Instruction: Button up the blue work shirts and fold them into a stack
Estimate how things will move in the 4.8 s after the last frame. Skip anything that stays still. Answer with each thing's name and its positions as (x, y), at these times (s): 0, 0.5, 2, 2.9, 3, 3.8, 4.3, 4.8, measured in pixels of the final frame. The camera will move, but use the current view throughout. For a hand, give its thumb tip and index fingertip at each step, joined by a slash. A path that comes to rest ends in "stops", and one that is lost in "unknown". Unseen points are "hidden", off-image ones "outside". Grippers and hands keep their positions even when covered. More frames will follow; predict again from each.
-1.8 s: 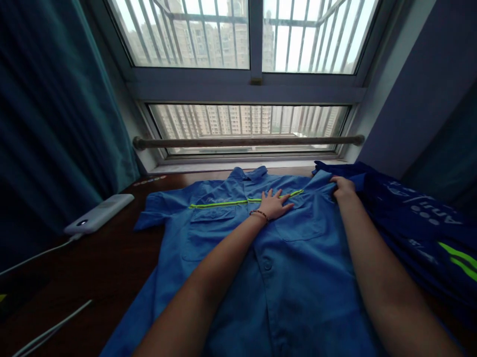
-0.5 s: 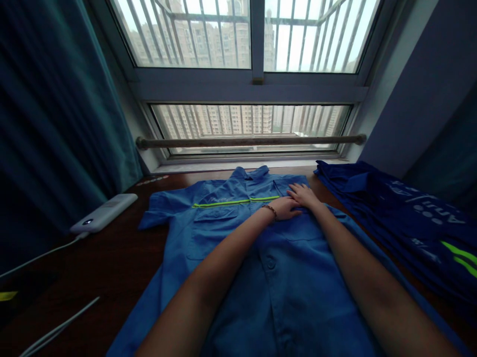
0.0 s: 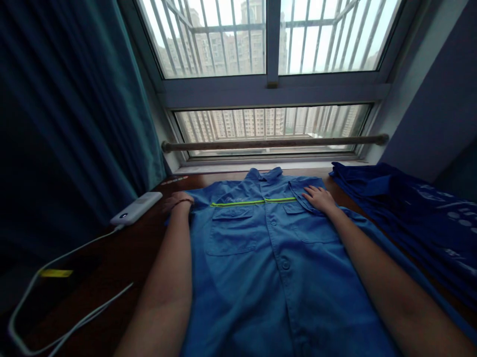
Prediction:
right hand: (303, 194)/(305, 188) (304, 195)/(305, 189) (304, 195)/(305, 189) (306, 195)/(307, 191) (306, 195)/(307, 191) (300, 195)/(303, 188) (293, 195)/(297, 189) (331, 214)/(328, 203)

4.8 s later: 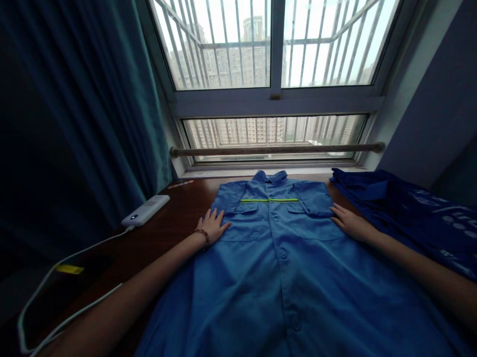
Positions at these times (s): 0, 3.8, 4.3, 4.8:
light blue work shirt with neon stripes: (282, 250) (282, 166) (283, 236) (283, 242)
left hand: (230, 220)/(223, 209) (209, 159)/(200, 154) (189, 258)/(192, 252) (247, 236)/(261, 225)

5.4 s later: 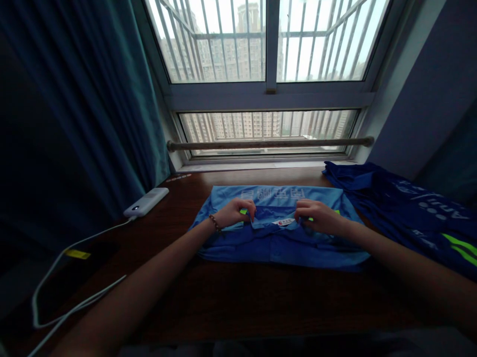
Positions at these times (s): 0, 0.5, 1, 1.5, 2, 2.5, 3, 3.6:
left hand: (256, 220)/(252, 222) (247, 216)/(252, 219) (246, 231)/(251, 231) (255, 212)/(250, 211) (256, 213)/(258, 216) (247, 219)/(251, 207) (245, 227)/(249, 208) (275, 246)/(285, 231)
right hand: (305, 218)/(298, 222) (308, 232)/(311, 236) (315, 229)/(320, 234) (299, 206)/(300, 215) (308, 212)/(306, 215) (310, 220)/(310, 215) (316, 219)/(314, 211) (286, 241)/(280, 220)

